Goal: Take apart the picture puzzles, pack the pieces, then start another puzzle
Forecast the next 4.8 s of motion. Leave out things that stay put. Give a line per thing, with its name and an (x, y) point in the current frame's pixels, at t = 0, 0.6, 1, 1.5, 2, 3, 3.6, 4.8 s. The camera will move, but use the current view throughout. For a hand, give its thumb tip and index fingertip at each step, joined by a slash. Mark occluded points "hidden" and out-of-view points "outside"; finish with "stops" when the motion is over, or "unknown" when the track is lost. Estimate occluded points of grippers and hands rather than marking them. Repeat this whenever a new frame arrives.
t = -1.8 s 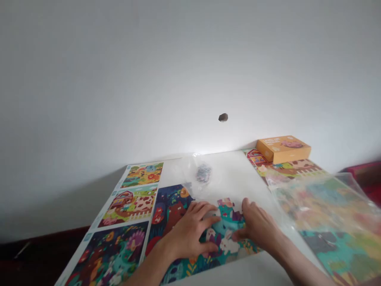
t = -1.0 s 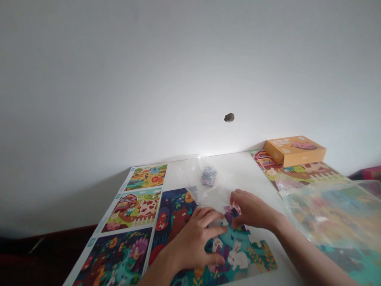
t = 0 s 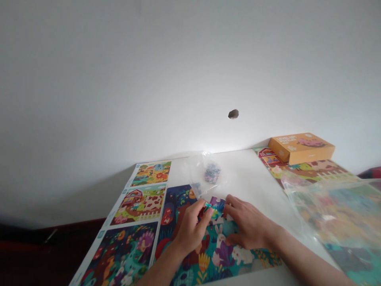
stack of colorful jigsaw pieces: (214, 209) (214, 212) (213, 216) (223, 249) (226, 254) (201, 203) (204, 214) (208, 217)
left hand: (212, 210)/(206, 219) (211, 213)/(208, 219) (208, 213)/(209, 216) (223, 245)/(219, 251) (225, 246)/(225, 248) (202, 199)/(201, 201) (207, 213)/(207, 210) (209, 214)/(208, 207)
right hand: (229, 244)/(225, 217) (231, 236)/(228, 228) (229, 230)/(224, 227) (227, 231)/(223, 229) (224, 225)/(222, 224) (217, 259)/(214, 229) (216, 241)/(213, 229) (221, 209)/(220, 203)

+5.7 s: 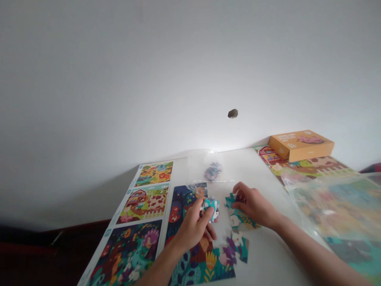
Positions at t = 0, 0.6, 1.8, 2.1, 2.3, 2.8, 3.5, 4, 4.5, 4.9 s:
stack of colorful jigsaw pieces: (210, 210) (214, 212) (208, 204) (207, 202) (207, 204) (205, 204) (203, 203) (204, 202) (199, 199) (191, 198)
left hand: (214, 208)/(211, 201) (220, 219)/(218, 207) (211, 206)/(210, 196) (209, 203)/(205, 192) (209, 203)/(206, 192) unknown
right hand: (234, 204)/(235, 196) (219, 215)/(219, 207) (230, 219)/(231, 200) (239, 215)/(242, 206) (233, 208)/(236, 202) (222, 209)/(220, 200) (234, 237)/(231, 221) (233, 218)/(235, 210) (216, 237)/(212, 217) (222, 268)/(208, 257)

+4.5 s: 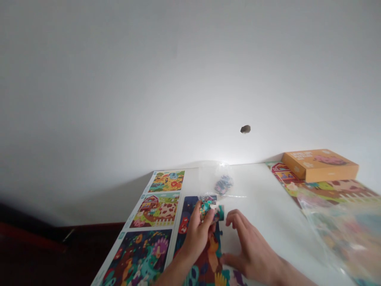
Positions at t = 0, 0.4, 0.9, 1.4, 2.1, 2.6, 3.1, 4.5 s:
dark forest animal jigsaw puzzle: (202, 247) (202, 247) (218, 252) (217, 256) stops
stack of colorful jigsaw pieces: (211, 211) (203, 210) (204, 211) (206, 214) (209, 216) (217, 219) (214, 218) (219, 224)
left hand: (213, 211)/(210, 206) (205, 204)/(202, 206) (204, 204)/(204, 204) (206, 206)/(207, 209) (211, 209)/(210, 210) (220, 219)/(221, 215) (214, 211)/(213, 210) (223, 225)/(218, 212)
right hand: (227, 255)/(224, 233) outside/(219, 276) (228, 234)/(222, 222) (228, 234)/(226, 226) (232, 226)/(232, 214) (227, 228)/(230, 216) (234, 249)/(237, 237) (229, 228)/(232, 225)

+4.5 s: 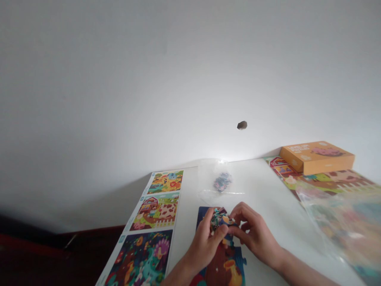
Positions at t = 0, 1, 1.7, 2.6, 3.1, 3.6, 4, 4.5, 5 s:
stack of colorful jigsaw pieces: (219, 222) (212, 218) (216, 221) (223, 224) (223, 224) (221, 224) (221, 228) (217, 224) (220, 224)
left hand: (223, 222)/(218, 209) (216, 209)/(213, 207) (219, 218)/(216, 206) (229, 243)/(227, 222) (229, 244)/(227, 222) (228, 244)/(223, 213) (228, 250)/(225, 222) (224, 239)/(218, 213) (219, 213)/(220, 207)
right hand: (229, 225)/(232, 222) (238, 241)/(237, 230) (236, 238)/(238, 239) unknown

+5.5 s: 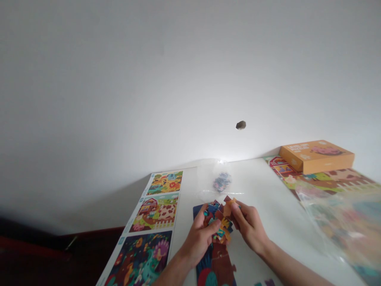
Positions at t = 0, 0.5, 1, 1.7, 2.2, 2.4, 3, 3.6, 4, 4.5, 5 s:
stack of colorful jigsaw pieces: (217, 222) (216, 222) (214, 221) (217, 228) (215, 225) (216, 226) (196, 209) (202, 215) (202, 222) (220, 268) (219, 268)
left hand: (221, 219)/(217, 205) (220, 222)/(214, 204) (218, 221)/(213, 203) (219, 221)/(219, 211) (215, 214)/(217, 203) (216, 214)/(217, 205) (197, 199)/(194, 195) (201, 201)/(202, 200) (203, 207)/(208, 206) (231, 278)/(239, 269) (233, 275)/(241, 265)
right hand: (232, 205)/(231, 219) (230, 204)/(229, 222) (226, 213)/(235, 225) (231, 206)/(233, 223) (222, 214)/(227, 229) (225, 213)/(226, 232) (219, 273)/(212, 211) (227, 273)/(212, 212) (228, 245)/(226, 211) (228, 222)/(230, 215) (227, 220)/(227, 223)

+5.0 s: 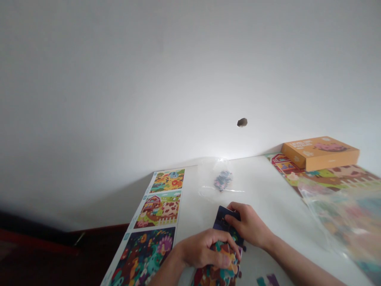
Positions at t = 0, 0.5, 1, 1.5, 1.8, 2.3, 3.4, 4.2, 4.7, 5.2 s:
stack of colorful jigsaw pieces: (221, 262) (222, 262) (221, 262) (219, 259) (210, 236) (220, 227) (218, 222) (210, 212) (213, 212) (214, 214)
left hand: (235, 270)/(243, 260) (234, 271)/(243, 260) (235, 271)/(243, 260) (228, 264)/(236, 255) (215, 224)/(220, 220) (225, 227)/(226, 210) (230, 227)/(225, 209) (214, 208)/(211, 199) (219, 212)/(216, 202) (214, 208)/(215, 198)
right hand: (229, 216)/(229, 219) (226, 216)/(233, 224) (225, 227)/(228, 228) (228, 221)/(232, 226) (230, 204)/(232, 209) (230, 204)/(228, 205) (228, 207)/(227, 209) (226, 207)/(228, 215) (223, 217)/(229, 226) (230, 212)/(227, 208)

